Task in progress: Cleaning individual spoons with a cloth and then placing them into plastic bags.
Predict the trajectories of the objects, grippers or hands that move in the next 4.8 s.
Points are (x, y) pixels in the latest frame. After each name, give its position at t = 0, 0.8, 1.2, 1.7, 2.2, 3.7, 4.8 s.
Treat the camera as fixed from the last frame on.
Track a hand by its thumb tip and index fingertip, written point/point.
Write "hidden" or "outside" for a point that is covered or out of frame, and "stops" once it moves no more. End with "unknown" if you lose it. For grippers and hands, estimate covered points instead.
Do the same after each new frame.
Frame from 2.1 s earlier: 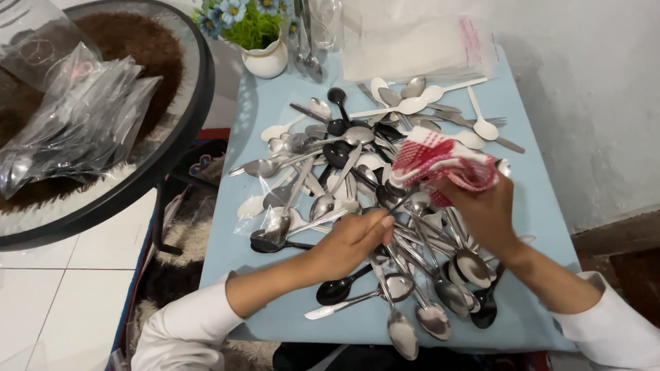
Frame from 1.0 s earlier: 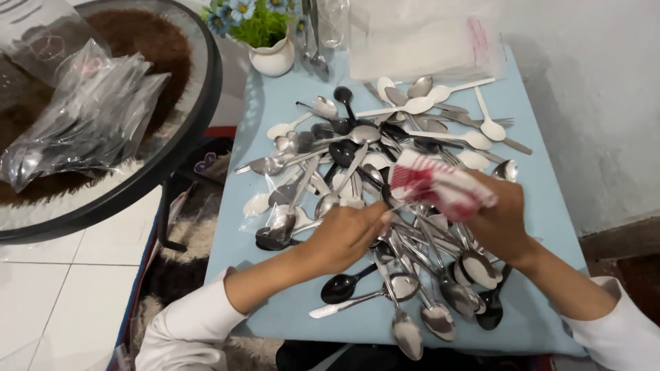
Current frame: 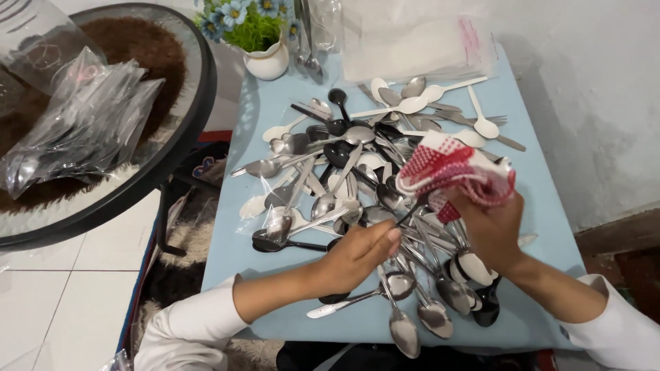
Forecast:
red and white checked cloth: (452, 172) (439, 178) (408, 215) (404, 212) (421, 191) (405, 205) (396, 205)
long metal spoon: (411, 211) (397, 206) (385, 213) (383, 211) (405, 212) (442, 182) (411, 179)
left hand: (395, 230)/(392, 255) (384, 220)/(373, 234) (366, 226)/(370, 225) (367, 228)/(369, 224) (396, 227)/(390, 245) (394, 236)/(385, 267) (399, 244)/(385, 275)
right hand: (439, 185)/(448, 183) (434, 186)/(440, 175) (414, 207)/(406, 193) (405, 213)/(401, 195) (403, 204)/(410, 181) (389, 234)/(400, 209) (383, 235)/(389, 206)

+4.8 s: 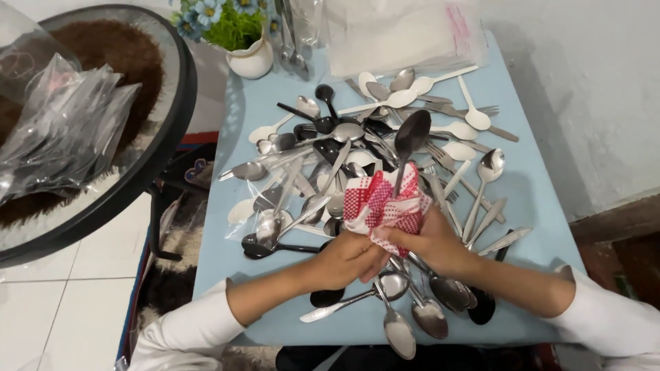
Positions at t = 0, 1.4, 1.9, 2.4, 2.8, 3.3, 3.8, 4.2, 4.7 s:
red and white checked cloth: (386, 204) (421, 152) (468, 134) (431, 157) (450, 147) (441, 149) (454, 134) (469, 125) (433, 148)
long metal spoon: (399, 177) (395, 197) (403, 190) (408, 209) (405, 200) (404, 197) (420, 200) (389, 169) (393, 192)
left hand: (389, 245)/(377, 277) (381, 228)/(378, 247) (379, 234)/(372, 248) (386, 242)/(384, 254) (383, 233)/(379, 248) (383, 235)/(379, 248) (382, 233)/(373, 246) (359, 204)/(360, 221) (372, 220)/(368, 220)
right hand: (373, 236)/(379, 206) (424, 169)/(405, 160) (439, 162)/(458, 135) (406, 182)/(415, 154) (418, 162)/(431, 143) (418, 166)/(431, 147) (430, 142)/(442, 130) (484, 129)/(436, 131) (413, 189)/(408, 160)

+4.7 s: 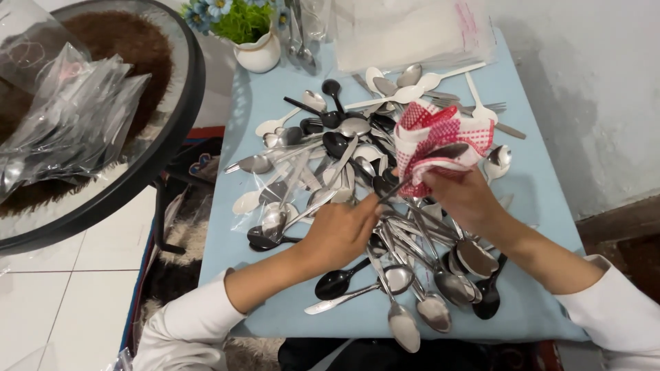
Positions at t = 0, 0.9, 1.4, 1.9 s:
red and white checked cloth: (441, 142) (451, 145) (434, 160) (397, 194)
long metal spoon: (400, 185) (410, 187) (398, 184) (384, 209)
left hand: (379, 212)/(375, 213) (387, 220)/(377, 229) (356, 198)/(353, 201) (370, 214)/(366, 214)
right hand: (421, 182)/(416, 154) (430, 171)/(438, 149) (430, 177)/(446, 165) (417, 179)/(417, 177)

